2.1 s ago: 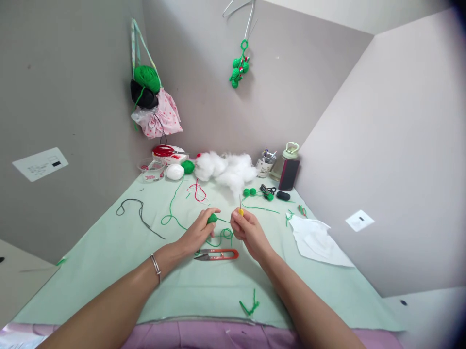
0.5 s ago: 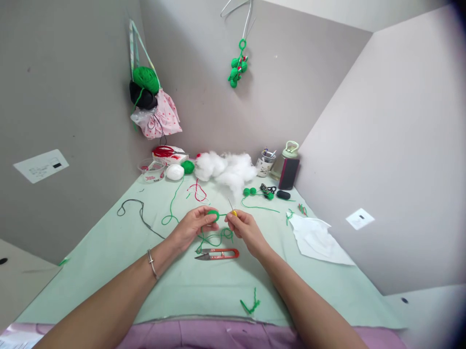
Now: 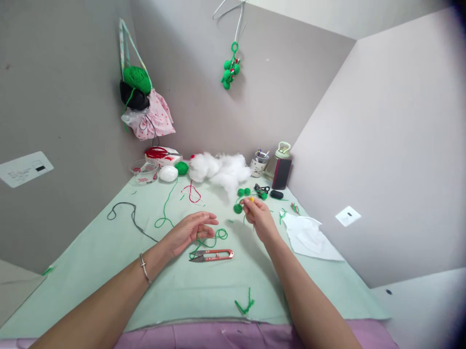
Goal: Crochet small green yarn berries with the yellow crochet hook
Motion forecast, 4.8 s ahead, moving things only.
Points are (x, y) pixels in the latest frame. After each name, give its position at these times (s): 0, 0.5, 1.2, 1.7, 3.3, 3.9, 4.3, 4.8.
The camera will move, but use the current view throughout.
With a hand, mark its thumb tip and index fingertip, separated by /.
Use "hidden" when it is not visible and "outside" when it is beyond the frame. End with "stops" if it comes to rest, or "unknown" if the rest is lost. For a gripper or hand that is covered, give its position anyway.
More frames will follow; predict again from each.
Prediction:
yellow crochet hook: (251, 200) (292, 195) (222, 232) (233, 212) hidden (245, 150) (240, 161) (233, 178)
green crocheted berry: (238, 208) (256, 201) (248, 204) stops
green yarn strand: (171, 223) (171, 223) (190, 231) (161, 224) (185, 193) (176, 203) (176, 202) (170, 208)
white stuffing clump: (230, 174) (230, 174) (230, 174) (230, 174) hidden (233, 162) (235, 164) (239, 166)
left hand: (210, 216)/(215, 218) (207, 212)/(211, 215) (195, 201)/(200, 204) (159, 183)/(159, 182) (207, 210)/(207, 216) (208, 212)/(207, 217) stops
right hand: (244, 197)/(242, 204) (276, 189)/(268, 195) (221, 234)/(222, 234) (224, 211)/(226, 217) unknown

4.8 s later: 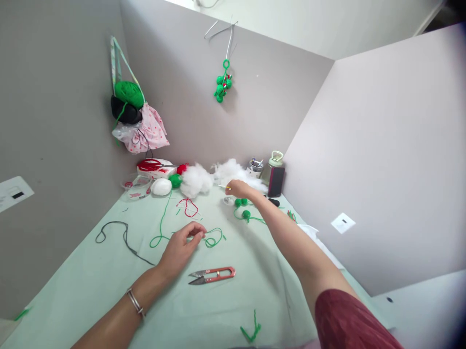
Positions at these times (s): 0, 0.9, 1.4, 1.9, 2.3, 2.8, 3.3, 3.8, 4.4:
yellow crochet hook: (229, 189) (233, 193) (220, 231) (230, 225) (212, 243) (229, 227) (229, 231) (227, 232) (231, 227)
small metal ring: hidden (223, 202) (221, 214) (217, 234) (214, 233) (211, 231) (208, 235) (210, 233) (212, 232)
left hand: (204, 232)/(205, 236) (202, 229)/(202, 230) (212, 236)/(207, 240) (198, 219)/(194, 234) (194, 215)/(186, 241) (208, 230)/(211, 235) (205, 227)/(205, 223) (211, 232)/(211, 224) (211, 235)/(212, 232)
right hand: (224, 185)/(225, 181) (219, 199)/(219, 199) (209, 236)/(210, 239) (217, 228)/(218, 236) (201, 250)/(203, 255) (212, 232)/(215, 238) (210, 234)/(213, 240) (209, 231)/(216, 241) (214, 230)/(211, 224)

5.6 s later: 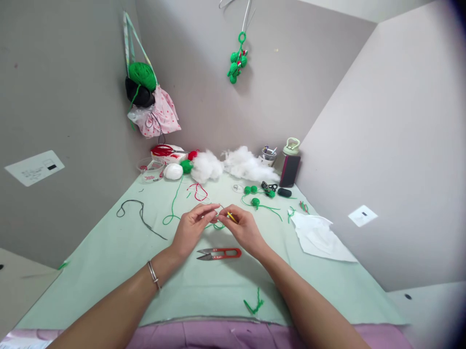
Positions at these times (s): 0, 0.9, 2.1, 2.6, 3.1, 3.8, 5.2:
yellow crochet hook: (232, 217) (222, 227) (240, 208) (238, 211) (223, 224) (246, 214) (237, 225)
left hand: (217, 210)/(219, 207) (216, 209)/(221, 212) (220, 213)/(222, 210) (223, 223)/(227, 224) (219, 212)/(224, 213) (218, 210)/(217, 204) (221, 213)/(222, 204)
right hand: (219, 215)/(222, 220) (213, 226)/(215, 230) (228, 206)/(227, 213) (223, 212)/(225, 224) (222, 220)/(216, 224) (236, 209)/(229, 213) (222, 218)/(214, 217)

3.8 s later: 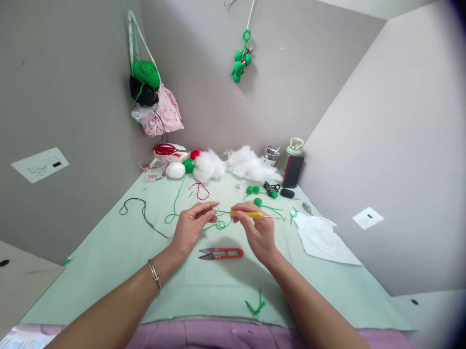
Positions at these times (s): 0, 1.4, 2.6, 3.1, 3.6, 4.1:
yellow crochet hook: (249, 214) (240, 225) (253, 210) (252, 208) (255, 258) (294, 246)
green yarn strand: (178, 216) (181, 217) (179, 217) (181, 219) (181, 220) (193, 224)
small metal ring: (216, 212) (220, 216) (218, 211) (220, 212) (228, 228) (240, 251)
left hand: (221, 210)/(219, 204) (224, 213)/(224, 203) (219, 211)/(222, 202) (224, 215)/(226, 203) (230, 219)/(232, 204) (241, 240)/(240, 223)
right hand: (239, 209)/(232, 213) (225, 217)/(216, 216) (239, 207)/(229, 207) (237, 206)/(228, 209) (240, 233)/(224, 229) (273, 243)/(257, 247)

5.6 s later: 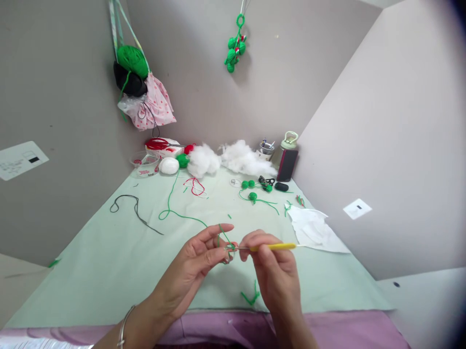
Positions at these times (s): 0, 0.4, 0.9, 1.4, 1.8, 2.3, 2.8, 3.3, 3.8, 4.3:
yellow crochet hook: (277, 247) (280, 267) (254, 281) (273, 248) (272, 246) (269, 282) (285, 256) (280, 258) (258, 281) (271, 250)
right hand: (260, 242)/(247, 246) (249, 255)/(235, 251) (241, 252)/(228, 245) (256, 241)/(243, 242) (253, 242)/(242, 245) (247, 257)/(232, 251) (257, 247)/(246, 243) (252, 253)/(238, 248) (243, 251)/(231, 246) (252, 242)/(241, 243)

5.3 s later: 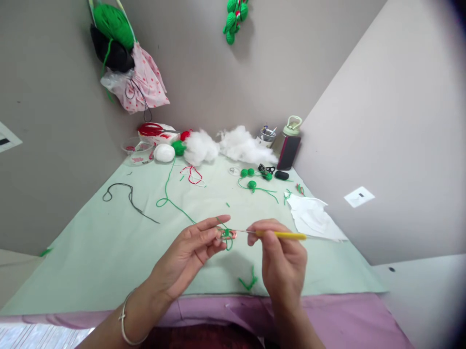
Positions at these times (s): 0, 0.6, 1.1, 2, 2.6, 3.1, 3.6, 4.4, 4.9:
yellow crochet hook: (284, 236) (248, 290) (244, 279) (275, 228) (277, 233) (286, 242) (286, 244) (278, 256) (286, 247)
green yarn strand: (183, 212) (184, 213) (185, 214) (180, 208) (163, 212) (182, 215) (184, 209) stops
small metal ring: (226, 236) (227, 236) (234, 240) (249, 247) (246, 252) (241, 238) (229, 238) (232, 243) (226, 235)
left hand: (224, 230)/(230, 218) (228, 232)/(231, 216) (230, 232)/(232, 216) (207, 222)/(203, 230) (195, 185)/(200, 221) (229, 230)/(238, 217) (227, 230)/(229, 219) (233, 233)/(233, 219) (225, 233)/(232, 220)
right hand: (261, 230)/(249, 230) (238, 254)/(223, 245) (240, 247)/(227, 238) (269, 224)/(259, 230) (266, 230)/(255, 236) (262, 234)/(250, 234) (261, 238)/(247, 237) (246, 242)/(233, 240) (259, 236)/(249, 233)

